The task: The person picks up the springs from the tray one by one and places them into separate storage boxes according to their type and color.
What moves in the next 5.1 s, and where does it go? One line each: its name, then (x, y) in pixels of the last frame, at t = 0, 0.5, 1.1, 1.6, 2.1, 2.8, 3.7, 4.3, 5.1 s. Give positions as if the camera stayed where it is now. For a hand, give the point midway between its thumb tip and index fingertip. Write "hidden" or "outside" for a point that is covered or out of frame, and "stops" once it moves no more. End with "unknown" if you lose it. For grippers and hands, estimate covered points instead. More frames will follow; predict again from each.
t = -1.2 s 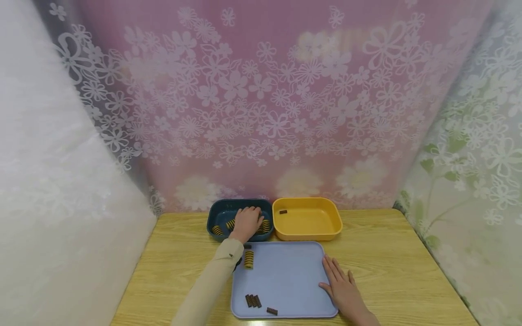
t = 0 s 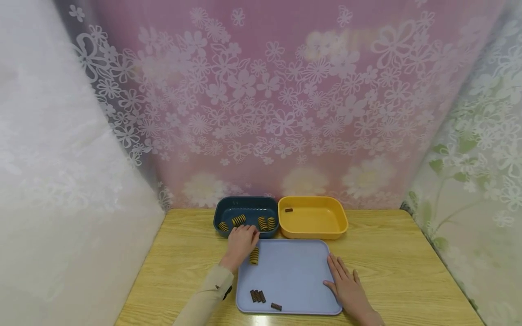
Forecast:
large yellow spring: (254, 256) (254, 256) (257, 255) (256, 256) (254, 231) (252, 216) (254, 225) (251, 224) (249, 224)
left hand: (263, 233) (259, 242) (264, 251) (261, 252) (261, 230) (259, 216) (259, 224) (267, 211) (264, 239)

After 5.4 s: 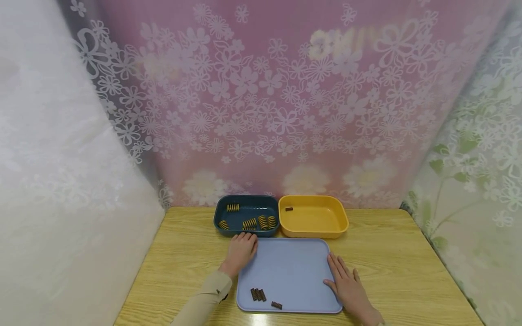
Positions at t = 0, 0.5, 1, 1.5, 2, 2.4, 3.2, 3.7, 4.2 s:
small brown spring: hidden (256, 246) (260, 246) (268, 235) (283, 219) (301, 214) (296, 226) stops
left hand: (262, 240) (261, 244) (265, 242) (273, 233) (289, 215) (305, 211) (300, 225) (307, 211) (300, 215)

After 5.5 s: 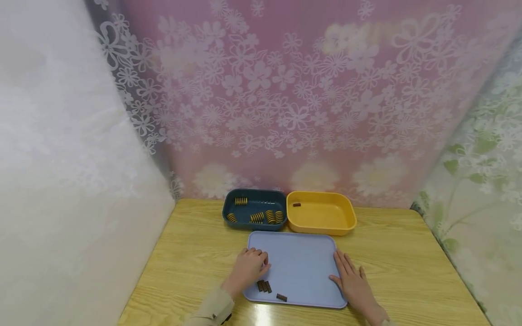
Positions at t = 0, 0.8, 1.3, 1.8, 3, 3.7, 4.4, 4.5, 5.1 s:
small brown spring: (268, 286) (267, 283) (268, 271) (276, 254) (304, 208) hidden hidden hidden hidden
left hand: (272, 263) (274, 285) (274, 274) (282, 255) (306, 212) (304, 215) (307, 216) stops

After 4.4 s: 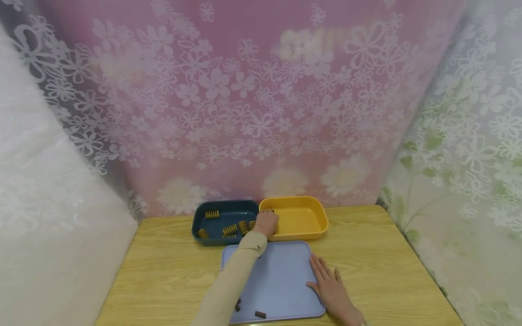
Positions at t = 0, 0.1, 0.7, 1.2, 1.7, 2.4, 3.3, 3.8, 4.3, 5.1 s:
small brown spring: (239, 301) (239, 301) (239, 301) (239, 301) (239, 301) (234, 301) (236, 285) (241, 266) (255, 239) (273, 219)
left hand: (280, 222) (283, 220) (283, 225) (270, 238) (254, 258) (243, 291) (243, 280) (247, 261) (261, 237) (279, 217)

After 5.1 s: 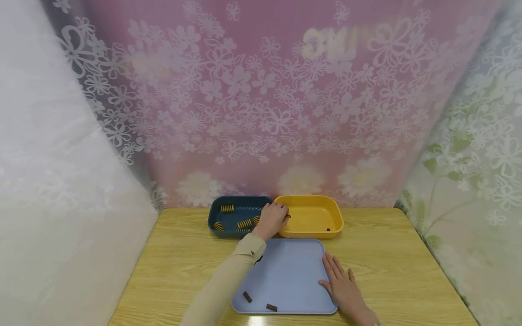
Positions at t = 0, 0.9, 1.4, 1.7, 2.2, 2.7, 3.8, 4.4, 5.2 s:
small brown spring: (288, 216) (291, 226) (290, 229) hidden hidden hidden hidden hidden hidden
small brown spring: (247, 297) (247, 297) (247, 297) (247, 297) (247, 297) (247, 297) (248, 298) (246, 291) (256, 265)
left hand: (293, 214) (294, 224) (294, 220) (300, 214) (289, 217) (268, 235) (259, 292) (256, 290) (263, 261)

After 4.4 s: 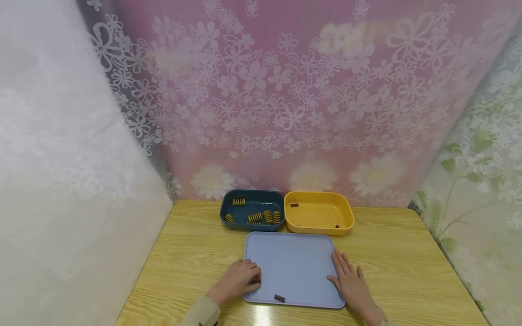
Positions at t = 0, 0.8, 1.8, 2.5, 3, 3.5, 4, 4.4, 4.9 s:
small brown spring: (255, 282) (265, 257) (289, 223) (302, 220) (299, 223) hidden hidden hidden (295, 224)
left hand: (265, 282) (273, 254) (296, 221) (307, 218) (304, 220) (308, 214) (314, 220) (304, 228) (292, 248)

